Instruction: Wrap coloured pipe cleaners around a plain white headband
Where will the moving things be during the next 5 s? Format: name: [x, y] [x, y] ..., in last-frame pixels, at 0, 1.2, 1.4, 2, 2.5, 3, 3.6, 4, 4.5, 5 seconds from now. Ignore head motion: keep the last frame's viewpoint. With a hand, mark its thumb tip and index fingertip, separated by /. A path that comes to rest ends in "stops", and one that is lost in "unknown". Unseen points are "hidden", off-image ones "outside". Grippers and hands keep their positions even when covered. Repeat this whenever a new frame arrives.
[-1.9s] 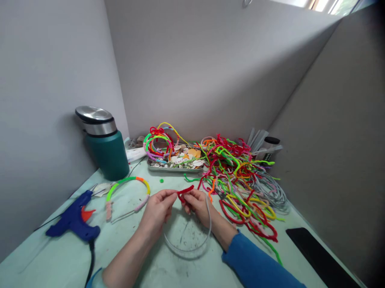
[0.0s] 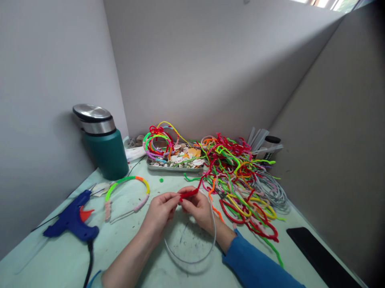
white headband: [191, 262] [187, 265] [190, 265] [190, 259] [188, 250] [186, 261] [192, 264] [190, 256] [190, 257] [188, 264]
left hand: [183, 196]/[181, 202] [181, 193]/[175, 195] [180, 193]/[176, 193] [182, 194]/[180, 195] [177, 191]/[176, 197] [180, 192]/[174, 202] [185, 198]/[186, 201] [185, 198]/[185, 198] [184, 195]/[183, 202] [181, 196]/[177, 203]
right hand: [181, 200]/[180, 194] [179, 202]/[178, 196] [180, 201]/[177, 196] [182, 196]/[181, 200] [184, 193]/[181, 196] [181, 201]/[181, 200] [182, 195]/[181, 195] [184, 194]/[185, 194] [186, 192]/[186, 196] [184, 195]/[186, 200]

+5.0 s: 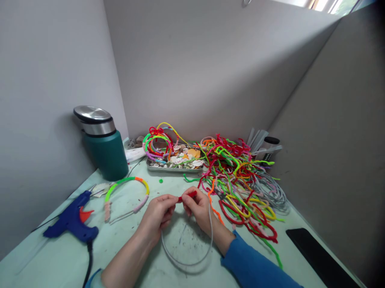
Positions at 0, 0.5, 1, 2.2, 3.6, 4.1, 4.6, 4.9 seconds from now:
white headband: [187, 265] [191, 258] [191, 257] [192, 254] [187, 261] [188, 259] [183, 260] [182, 264]
left hand: [180, 197]/[176, 204] [183, 196]/[181, 203] [182, 194]/[178, 200] [178, 198]/[183, 193] [180, 199]/[181, 202] [182, 196]/[181, 201] [180, 198]/[178, 204] [183, 200]/[180, 207]
right hand: [183, 195]/[185, 200] [187, 193]/[187, 198] [180, 197]/[181, 197] [184, 192]/[184, 196] [185, 194]/[185, 198] [184, 194]/[184, 196] [210, 178]/[207, 179] [217, 181]/[217, 181]

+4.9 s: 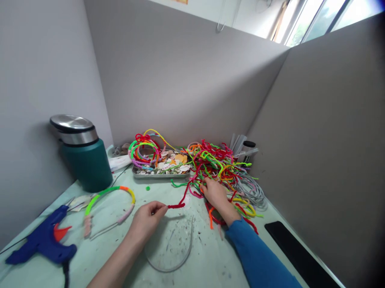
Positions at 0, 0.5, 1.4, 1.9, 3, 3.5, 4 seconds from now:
white headband: [167, 270] [170, 281] stops
red pipe cleaner: [176, 206] [179, 213] stops
pale pink pipe cleaner: hidden [200, 175] [180, 183] [178, 189] [182, 186] stops
left hand: [169, 206]/[167, 213] [171, 211]/[169, 217] [170, 208]/[173, 204] [173, 212]/[170, 221] [170, 205]/[171, 210] stops
right hand: [203, 185]/[203, 184] [202, 177]/[200, 172] [179, 192]/[179, 183] [175, 195]/[175, 199] [176, 191]/[171, 194] [177, 190]/[175, 194] [176, 191]/[174, 196]

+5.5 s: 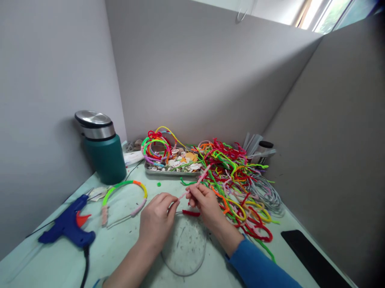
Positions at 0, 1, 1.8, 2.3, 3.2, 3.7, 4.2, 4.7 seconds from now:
pale pink pipe cleaner: [196, 186] [204, 184] [194, 184] [197, 186] [192, 184] [196, 187] [198, 184] [187, 193]
left hand: [176, 202]/[179, 202] [186, 207]/[184, 218] [177, 204]/[181, 207] [178, 197]/[175, 207] [179, 203]/[182, 208] [178, 196]/[177, 204] [182, 205]/[182, 206] [178, 203]/[180, 208]
right hand: [192, 186]/[187, 190] [188, 194]/[184, 198] [186, 194]/[185, 197] [188, 194]/[184, 194] [187, 191]/[184, 191] [191, 188]/[185, 189] [194, 185]/[190, 186] [188, 189]/[185, 193]

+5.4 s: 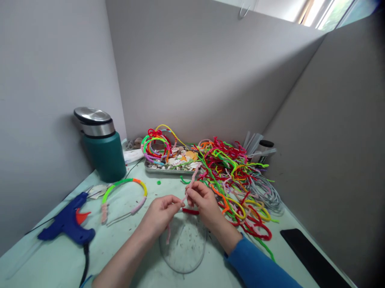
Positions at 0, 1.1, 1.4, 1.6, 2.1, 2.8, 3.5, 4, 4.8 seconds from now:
pale pink pipe cleaner: [183, 201] [178, 207] [163, 236] [166, 233] [182, 201] [184, 205] [136, 230] [136, 229] [182, 200]
left hand: [185, 202]/[183, 209] [182, 202]/[179, 211] [188, 211]/[186, 219] [188, 206]/[186, 213] [184, 198]/[180, 209] [189, 208]/[188, 216] [177, 203]/[179, 209] [177, 204]/[178, 210] [182, 199]/[182, 206]
right hand: [189, 190]/[188, 191] [185, 193]/[185, 197] [188, 194]/[185, 196] [185, 196]/[183, 199] [185, 193]/[183, 196] [187, 197]/[185, 199] [184, 195]/[183, 199] stops

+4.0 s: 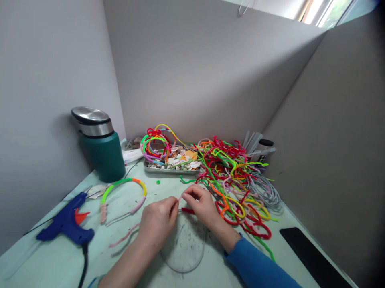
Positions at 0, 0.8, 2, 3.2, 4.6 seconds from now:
pale pink pipe cleaner: [135, 229] [181, 199] [134, 229] [180, 196] [184, 189]
left hand: [177, 204]/[178, 209] [181, 199]/[181, 206] [177, 201]/[178, 210] [177, 197]/[179, 205] [172, 196]/[174, 204]
right hand: [184, 194]/[184, 198] [184, 193]/[182, 196] [187, 193]/[187, 198] [189, 192]/[186, 195] [208, 178]/[204, 181]

